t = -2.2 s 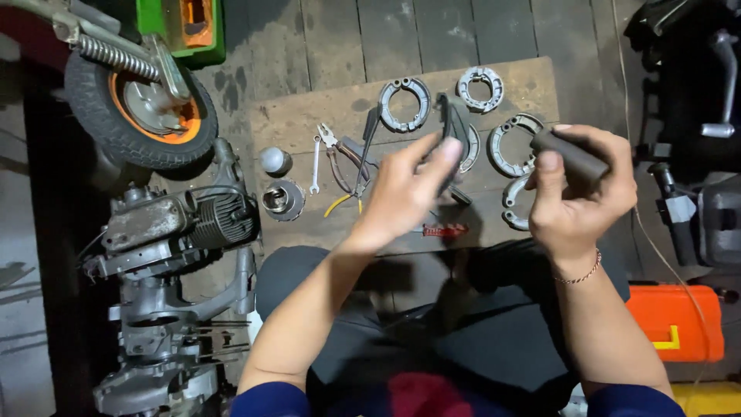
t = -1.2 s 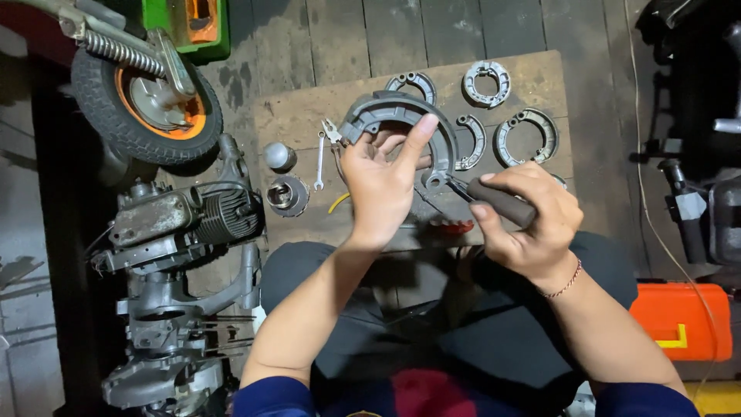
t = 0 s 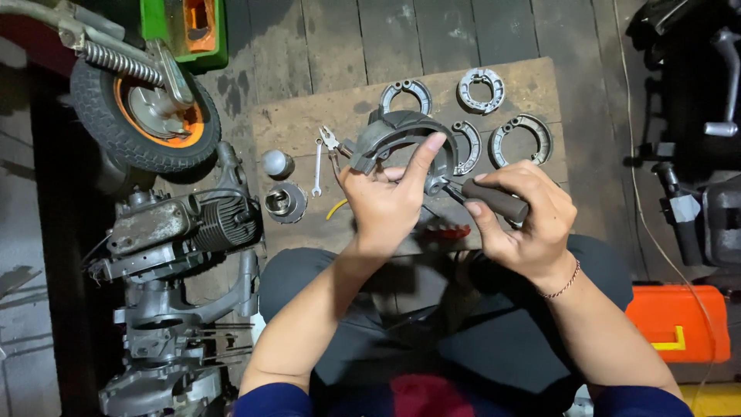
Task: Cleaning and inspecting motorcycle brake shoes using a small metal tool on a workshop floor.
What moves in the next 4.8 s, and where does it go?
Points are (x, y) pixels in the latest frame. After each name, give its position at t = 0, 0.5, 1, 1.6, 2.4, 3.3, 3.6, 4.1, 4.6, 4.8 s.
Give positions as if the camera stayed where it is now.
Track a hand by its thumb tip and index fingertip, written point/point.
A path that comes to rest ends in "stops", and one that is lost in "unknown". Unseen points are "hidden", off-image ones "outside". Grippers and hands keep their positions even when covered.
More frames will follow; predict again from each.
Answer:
curved grey brake shoe: (408, 125) (345, 86) (318, 88) (326, 100) (339, 94) (360, 113) (376, 108) (409, 122) (421, 124) (421, 126)
dark sandpaper roll: (496, 200) (516, 158) (478, 162) (392, 193) (389, 210) (389, 210) (389, 210) hidden hidden hidden
small metal clip: hidden hidden hidden hidden hidden (436, 98) (458, 119) (479, 126) (485, 129) (483, 130)
left hand: (437, 140)/(412, 121) (347, 90)/(339, 91) (298, 84)/(310, 80) (311, 95)/(314, 77) (333, 102)/(337, 93) (378, 118)/(356, 73) (390, 129)/(375, 86) (416, 141)/(402, 102) (416, 147)/(406, 111) (416, 148)/(406, 112)
right hand: (471, 194)/(482, 178) (508, 143)/(520, 123) (473, 168)/(478, 151) (421, 180)/(424, 175) (438, 163)/(439, 158) (445, 94)/(444, 80) (465, 133)/(459, 104) (485, 138)/(490, 112) (484, 144)/(495, 117) (482, 145)/(491, 120)

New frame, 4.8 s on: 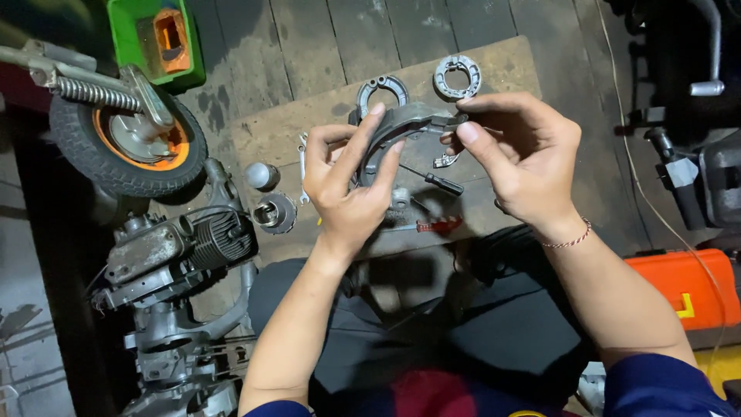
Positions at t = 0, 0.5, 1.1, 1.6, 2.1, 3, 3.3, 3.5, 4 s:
curved grey brake shoe: (396, 122) (397, 125) (410, 144) (405, 162) (404, 174) (409, 196) (406, 191) (410, 169) (404, 148)
small metal clip: (460, 119) (460, 129) (453, 183) (446, 207) hidden hidden hidden hidden (439, 181)
left hand: (395, 144)/(377, 110) (397, 148)/(383, 111) (421, 164)/(416, 124) (419, 173)/(414, 127) (400, 209)/(425, 134) (458, 243)/(439, 152) (440, 240)/(432, 146) (427, 202)/(425, 133) (427, 177)/(410, 121)
right hand: (461, 135)/(467, 108) (468, 143)/(474, 117) (459, 186)/(461, 132) (445, 220)/(438, 161) (431, 223)/(433, 161) (423, 219)/(423, 186) (426, 221)/(416, 187) (435, 209)/(424, 187) (456, 183)/(456, 177)

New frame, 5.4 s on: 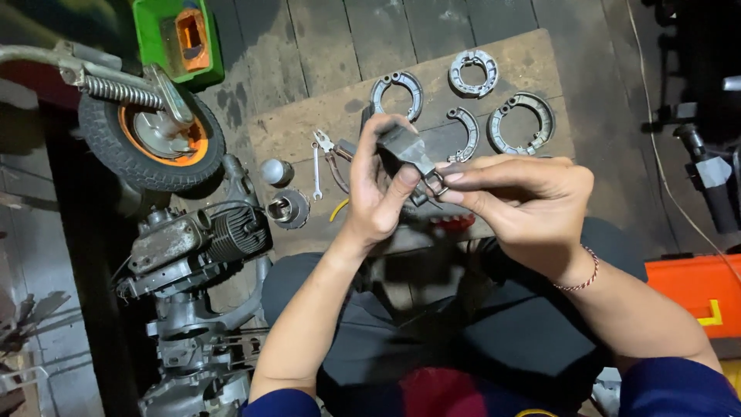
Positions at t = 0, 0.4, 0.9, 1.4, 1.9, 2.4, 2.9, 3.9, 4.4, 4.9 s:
curved grey brake shoe: (399, 148) (396, 153) (397, 149) (396, 141) (395, 146) (401, 148) (403, 149) (391, 167) (390, 177) (392, 171)
small metal clip: (437, 183) (435, 187) (439, 179) (450, 146) (447, 152) (449, 161) (451, 165) (432, 200) (425, 207) (426, 198)
left hand: (417, 171)/(405, 122) (418, 175)/(401, 127) (425, 163)/(401, 131) (428, 150)/(408, 134) (434, 153)/(406, 135) (440, 163)/(406, 139) (447, 178)/(407, 135) (461, 214)/(404, 156) (456, 208)/(398, 163) (459, 207)/(399, 154)
right hand: (450, 196)/(458, 179) (449, 200)/(455, 184) (455, 180)/(459, 160) (468, 155)/(460, 127) (456, 161)/(455, 137) (459, 168)/(458, 152) (452, 173)/(441, 133) (440, 212)/(427, 186) (438, 214)/(425, 190) (440, 207)/(430, 181)

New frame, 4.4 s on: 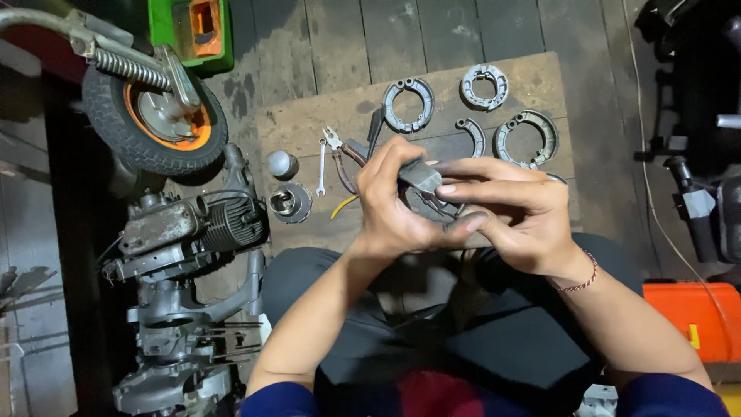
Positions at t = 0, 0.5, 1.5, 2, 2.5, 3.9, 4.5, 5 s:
curved grey brake shoe: (417, 176) (419, 171) (436, 184) (438, 185) (403, 129) (417, 148) (448, 132) (464, 138)
left hand: (484, 213)/(427, 163) (485, 212)/(427, 154) (455, 181)/(454, 171) (459, 195)/(458, 168) (414, 127)/(405, 122) (378, 96)/(389, 109) (398, 100)/(417, 130) (456, 140)/(447, 140)
right hand: (463, 217)/(449, 192) (464, 211)/(456, 184) (452, 185)/(415, 159) (455, 197)/(417, 151) (521, 108)/(487, 100) (476, 128)/(471, 112) (507, 109)/(503, 126) (474, 115)/(473, 102)

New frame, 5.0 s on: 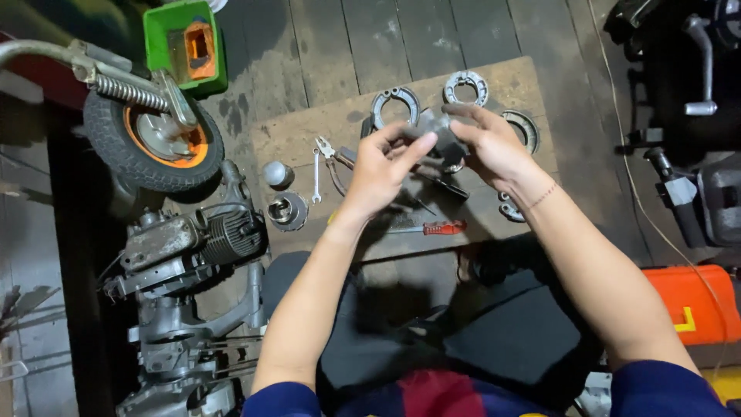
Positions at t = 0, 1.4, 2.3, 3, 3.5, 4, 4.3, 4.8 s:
curved grey brake shoe: (440, 137) (404, 88) (384, 101) (387, 88) (433, 121) (418, 142) (413, 144) (415, 156)
left hand: (430, 136)/(423, 137) (352, 101)/(370, 103) (333, 89)/(340, 89) (376, 98)/(371, 81) (386, 174)/(370, 164) (386, 174)/(368, 170) stops
right hand: (449, 115)/(447, 104) (419, 82)/(418, 15) (423, 82)/(412, 57) (423, 62)/(418, 59) (448, 102)/(444, 87) (442, 120)/(436, 113) (439, 126)/(432, 120) (439, 134)/(428, 126)

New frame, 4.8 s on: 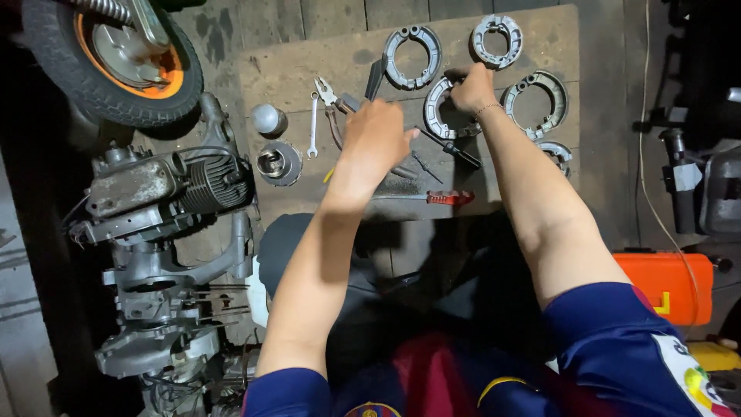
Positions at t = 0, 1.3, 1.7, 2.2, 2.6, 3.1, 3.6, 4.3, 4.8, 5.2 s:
curved grey brake shoe: (433, 108) (449, 124) stops
curved grey brake shoe: (472, 127) (490, 32) (432, 44) (433, 56) (372, 65) (325, 59) (323, 56) (331, 73) stops
black-handled screwdriver: (449, 147) (449, 147) (449, 147) (449, 147) (449, 147) (446, 143) (452, 121) (448, 157) stops
left hand: (412, 131)/(391, 124) (415, 90)/(392, 105) (397, 34)/(440, 34) (402, 30)/(441, 84) (330, 34)/(384, 52) (292, 37)/(353, 48) (304, 45)/(359, 62) (338, 51)/(381, 85) (338, 50)/(378, 88) (345, 49)/(365, 72)
right hand: (463, 84)/(451, 72) (481, 30)/(492, 6) (448, 34)/outside (439, 44)/outside (465, 71)/(468, 52) (460, 153)/(459, 139) (461, 139)/(466, 121) (446, 170)/(443, 134) stops

